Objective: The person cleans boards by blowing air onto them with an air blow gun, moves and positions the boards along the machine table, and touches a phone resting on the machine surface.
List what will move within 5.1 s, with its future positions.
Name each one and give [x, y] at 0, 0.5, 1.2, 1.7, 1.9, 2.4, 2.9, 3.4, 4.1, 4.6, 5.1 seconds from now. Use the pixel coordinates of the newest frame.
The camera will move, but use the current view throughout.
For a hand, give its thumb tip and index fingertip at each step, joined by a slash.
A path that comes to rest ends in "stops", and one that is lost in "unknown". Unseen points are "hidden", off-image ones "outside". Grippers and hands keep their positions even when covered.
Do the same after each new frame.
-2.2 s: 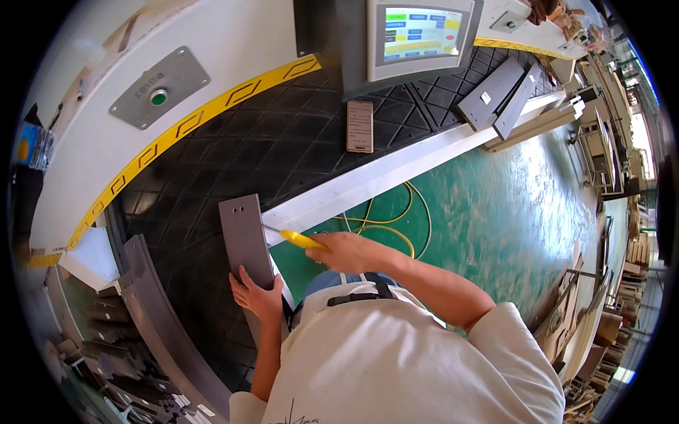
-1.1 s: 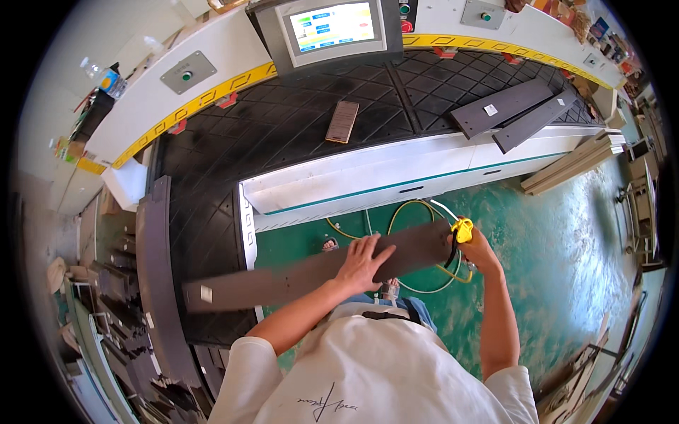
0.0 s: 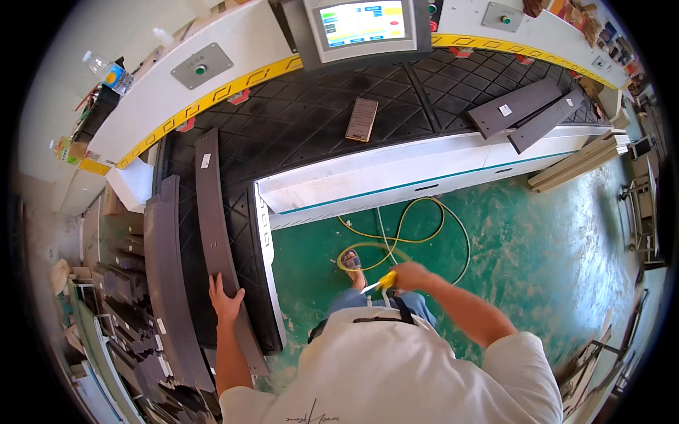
yellow air blow gun: [388, 280] [354, 218] [264, 191] [277, 183] [274, 178] [256, 168] [219, 110] [219, 97] [214, 267] [214, 282] [347, 214]
long dark brown board with white label: [217, 252] [211, 246] [201, 218] [196, 214] [195, 215] [194, 215] [196, 216] [195, 214] [189, 226] [200, 240] [192, 173]
left hand: [243, 291]/[220, 273] [236, 290]/[209, 283] [223, 246]/[199, 242] [212, 248]/[192, 242] unknown
right hand: [394, 287]/[395, 281] [364, 249]/[348, 239] [275, 215]/[271, 215] [286, 212]/[283, 208] [284, 208]/[281, 206] [265, 198]/[263, 192] [218, 159]/[225, 130] [217, 141]/[226, 116] [221, 275]/[233, 264] [227, 285]/[237, 279] [352, 235]/[350, 237]

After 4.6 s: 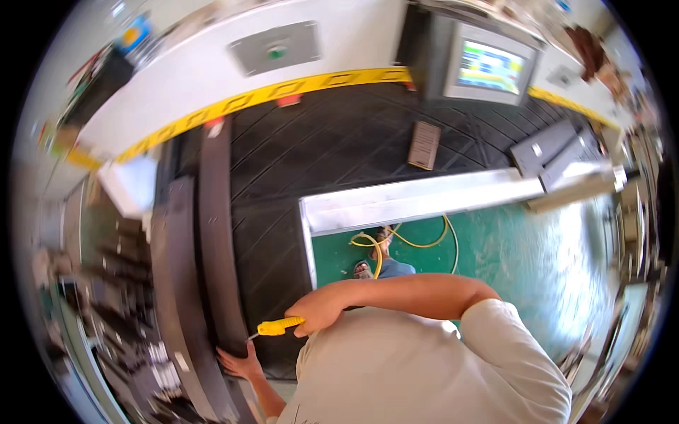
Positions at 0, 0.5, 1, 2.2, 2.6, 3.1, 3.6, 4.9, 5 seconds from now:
yellow air blow gun: [274, 328] [427, 249] [457, 277] [439, 313] [436, 308] [435, 308] [435, 310] [468, 310] [453, 323]
long dark brown board with white label: [220, 260] [223, 186] stops
left hand: [248, 344]/[216, 349] [343, 156]/[346, 165] [410, 142]/[393, 145] [412, 157]/[402, 152] stops
right hand: [297, 332]/[299, 320] [439, 272]/[429, 272] [480, 291]/[441, 296] [454, 318]/[434, 328] [452, 311]/[429, 321] [451, 312]/[428, 318] [451, 312]/[426, 317] [482, 317]/[460, 329] [473, 323]/[453, 334]

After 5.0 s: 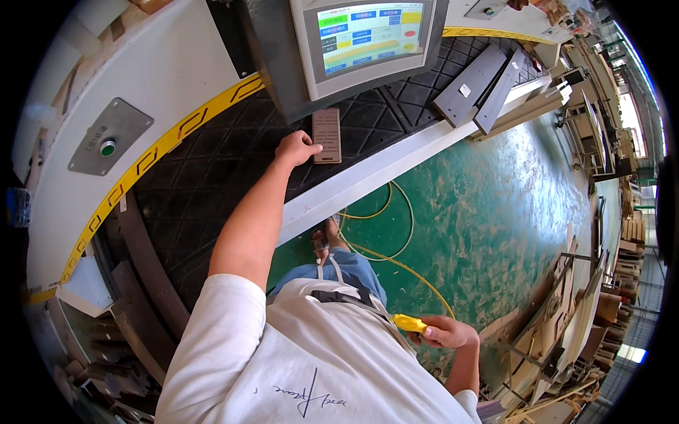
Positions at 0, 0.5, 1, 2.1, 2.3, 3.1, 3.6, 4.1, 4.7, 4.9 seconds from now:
yellow air blow gun: [410, 323] [401, 318] [403, 309] [236, 267] [236, 186] [232, 193] [296, 271] [335, 257] [432, 197] [467, 186]
long dark brown board with white label: [145, 265] [145, 265] [145, 265] [199, 276] [220, 287] [220, 286] [255, 267] [332, 241] [425, 192] [458, 182]
left hand: [321, 150]/[309, 145] [321, 148]/[309, 145] [310, 142]/[302, 145] [233, 303]/[200, 301] [253, 312]/[218, 307] [256, 314]/[220, 305] [276, 302]/[242, 277] [314, 299]/[302, 263] [334, 288]/[321, 248] [317, 301]/[297, 263]
right hand: [429, 322]/[415, 331] [416, 323]/[402, 332] [419, 316]/[402, 323] [251, 278]/[268, 272] [240, 198]/[254, 199] [237, 203]/[259, 212] [307, 280]/[302, 265] [329, 275]/[331, 275] [418, 206]/[413, 206] [455, 194]/[452, 191]

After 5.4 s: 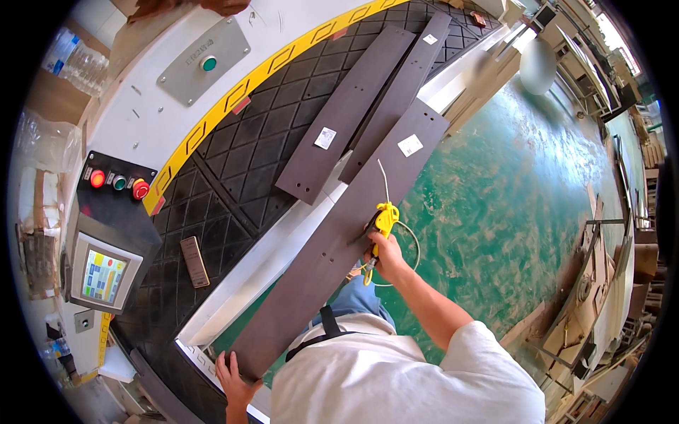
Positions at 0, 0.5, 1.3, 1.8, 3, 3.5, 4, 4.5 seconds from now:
yellow air blow gun: [386, 219] [351, 223] [441, 285] [399, 278] [170, 343] [160, 323] [212, 400] outside
long dark brown board with white label: [337, 242] [360, 172] [398, 93] stops
shorter dark brown board with white label: [172, 409] [172, 409] [172, 409] [172, 409] [206, 375] [212, 371] [211, 368] [212, 379]
left hand: [262, 380]/[233, 354] [285, 332]/[259, 304] [372, 179]/[345, 146] [260, 297]/[245, 284] [214, 381]/[193, 382] [231, 395]/[212, 399] [259, 423]/outside outside
right hand: [369, 233]/[368, 233] [340, 237]/[336, 240] [423, 293]/[420, 286] [392, 295]/[389, 289] [175, 352]/[176, 336] [163, 328]/[166, 313] [212, 401]/[212, 389] outside

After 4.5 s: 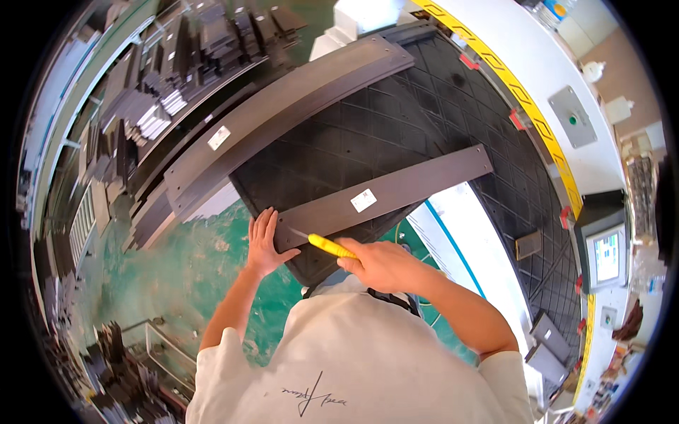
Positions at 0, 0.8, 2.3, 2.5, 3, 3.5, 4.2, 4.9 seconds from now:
yellow air blow gun: [328, 246] [360, 273] [374, 237] [386, 246] [477, 235] [484, 225] [529, 204] [566, 170]
shorter dark brown board with white label: [387, 193] [377, 179] [396, 163] [401, 152] [426, 131] [440, 98] [430, 92] [429, 94]
left hand: [293, 252]/[276, 211] [270, 205]/[285, 223] [311, 240]/[294, 205] [323, 229]/[302, 194] [344, 197]/[333, 167] [373, 156]/[362, 123] [362, 144]/[356, 113] [359, 144]/[354, 115]
right hand: [342, 264]/[344, 250] [377, 295]/[370, 269] [394, 253]/[389, 251] [401, 260]/[400, 255] [474, 266]/[455, 249] [479, 249]/[468, 234] [517, 230]/[512, 211] [545, 190]/[547, 175]

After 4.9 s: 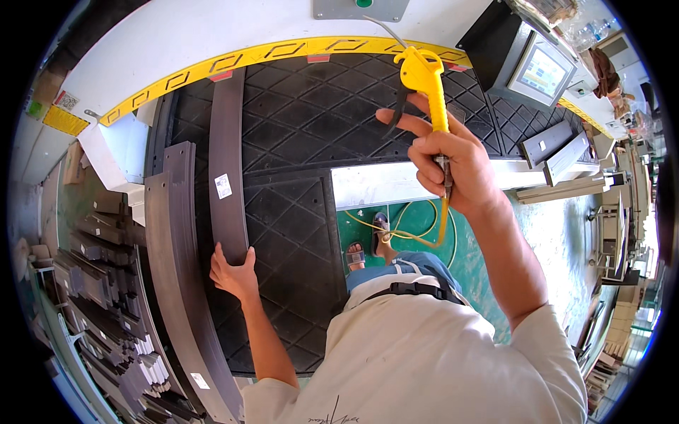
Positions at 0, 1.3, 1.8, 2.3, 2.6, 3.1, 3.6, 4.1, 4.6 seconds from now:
yellow air blow gun: [422, 74] [415, 53] [330, 188] [490, 197] [480, 273] [514, 253] [508, 260] [468, 238] [479, 258]
shorter dark brown board with white label: [227, 164] [227, 166] [225, 168] [218, 160] [218, 153] [211, 154] stops
left hand: [249, 252]/[218, 244] [250, 251]/[220, 243] [249, 252]/[218, 244] [237, 233]/[207, 231] [240, 195]/[213, 191] [392, 143]/[384, 140] [434, 134]/[423, 122] [432, 119]/[427, 122] [428, 126]/[418, 128]
right hand: [426, 142]/[407, 101] [413, 118]/[401, 79] [341, 225]/[342, 205] [482, 217]/[483, 213] [486, 290]/[483, 282] [512, 281]/[509, 276] [511, 279]/[503, 266] [473, 258]/[465, 249] [492, 264]/[466, 275]

